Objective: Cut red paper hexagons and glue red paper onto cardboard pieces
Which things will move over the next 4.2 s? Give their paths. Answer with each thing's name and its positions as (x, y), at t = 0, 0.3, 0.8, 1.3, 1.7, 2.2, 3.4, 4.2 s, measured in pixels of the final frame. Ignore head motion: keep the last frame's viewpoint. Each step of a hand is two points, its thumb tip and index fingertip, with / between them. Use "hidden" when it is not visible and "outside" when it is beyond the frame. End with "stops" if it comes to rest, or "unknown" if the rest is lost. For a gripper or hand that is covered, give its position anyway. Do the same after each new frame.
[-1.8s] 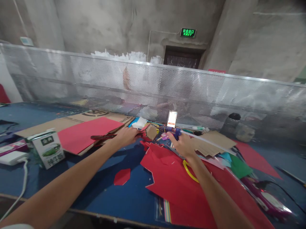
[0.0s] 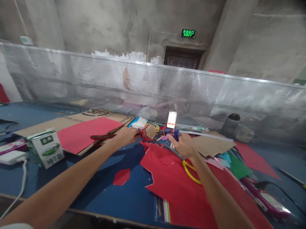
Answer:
blue hot glue gun: (174, 133) (172, 134) (179, 129) (172, 134) (168, 135) (168, 136) (170, 135) (173, 133)
right hand: (168, 135)/(168, 137) (165, 138)/(166, 139) (177, 128)/(169, 136) (165, 136)/(165, 140) (161, 136)/(163, 137) (162, 138)/(162, 140) (163, 138)/(166, 139) (167, 134)/(168, 137)

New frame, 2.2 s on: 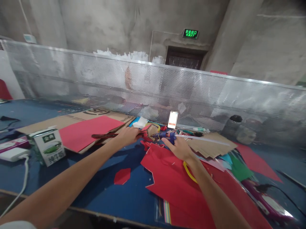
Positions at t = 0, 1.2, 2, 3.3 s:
blue hot glue gun: (170, 136) (171, 136) (175, 133) (183, 137)
red hexagonal cardboard hammer: (149, 132) (149, 131) (150, 133) (137, 126)
left hand: (141, 136)/(141, 135) (141, 136)/(141, 134) (141, 136)/(141, 135) (132, 129)/(133, 125)
right hand: (163, 139)/(163, 140) (165, 138)/(167, 139) (169, 134)/(169, 137) (178, 140)/(183, 142)

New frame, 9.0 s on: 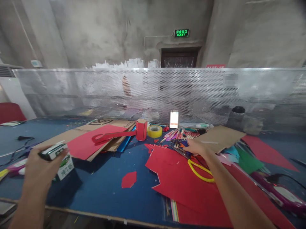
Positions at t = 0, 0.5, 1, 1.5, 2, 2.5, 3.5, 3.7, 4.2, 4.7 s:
blue hot glue gun: (184, 144) (184, 144) (185, 143) (185, 138) (184, 126) (179, 130) (174, 136) (176, 135) (175, 133) (175, 137)
red hexagonal cardboard hammer: (140, 130) (140, 130) (140, 130) (140, 130) (145, 132) (152, 136) stops
right hand: (184, 150)/(186, 148) (185, 149)/(186, 148) (185, 148)/(186, 149) (183, 143)/(186, 143) (179, 135)/(181, 134) (173, 134)/(172, 139) (170, 140)/(170, 137) (172, 138)/(172, 137) (171, 135)/(172, 136) (170, 139)/(171, 138)

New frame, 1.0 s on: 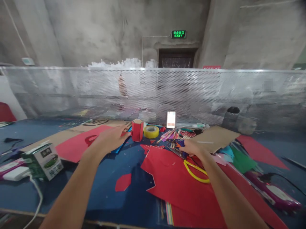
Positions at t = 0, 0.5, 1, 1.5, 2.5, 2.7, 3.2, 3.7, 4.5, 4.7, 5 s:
blue hot glue gun: (181, 144) (181, 138) (180, 126) (175, 131) (169, 137) (171, 135) (171, 134) (170, 138) (169, 138) (169, 139) (172, 136)
red hexagonal cardboard hammer: (136, 131) (136, 131) (141, 133) (148, 137) (148, 136) (148, 136) (149, 137) (147, 136) stops
right hand: (181, 149)/(182, 150) (179, 144)/(182, 143) (174, 136)/(177, 135) (169, 135)/(168, 140) (166, 141)/(165, 138) (167, 138)/(168, 138) (167, 136)/(168, 137) (166, 140)/(166, 139) (166, 140)/(167, 139) (165, 141)/(166, 139) (168, 138)/(170, 138)

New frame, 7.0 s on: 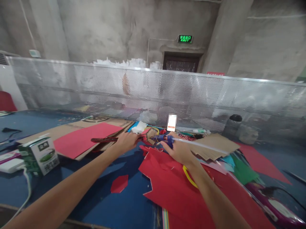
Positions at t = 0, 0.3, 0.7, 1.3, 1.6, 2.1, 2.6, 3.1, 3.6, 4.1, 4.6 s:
blue hot glue gun: (167, 140) (174, 137) (174, 137) (168, 138) (172, 136) (173, 137) (164, 141) (172, 137) stops
right hand: (163, 141)/(166, 142) (169, 138)/(174, 140) (168, 138)/(172, 139) (163, 140)/(166, 140) (167, 138)/(171, 138) (168, 138)/(172, 139) (159, 143)/(163, 143) (167, 138)/(170, 139) stops

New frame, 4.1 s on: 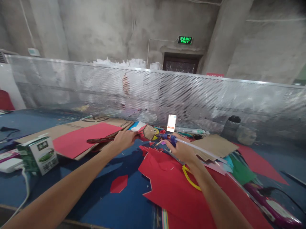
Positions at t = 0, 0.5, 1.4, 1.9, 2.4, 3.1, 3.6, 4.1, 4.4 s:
blue hot glue gun: (170, 139) (171, 138) (173, 138) (172, 138) (172, 137) (177, 136) (171, 138) stops
red hexagonal cardboard hammer: (146, 133) (146, 133) (146, 133) (146, 134) (148, 136) (148, 136) (148, 136) (149, 138) (150, 139)
right hand: (166, 140)/(169, 141) (167, 140)/(170, 141) (168, 139)/(171, 141) (167, 139)/(171, 141) (167, 138)/(171, 141) (171, 136)/(176, 137) (166, 140)/(168, 141) stops

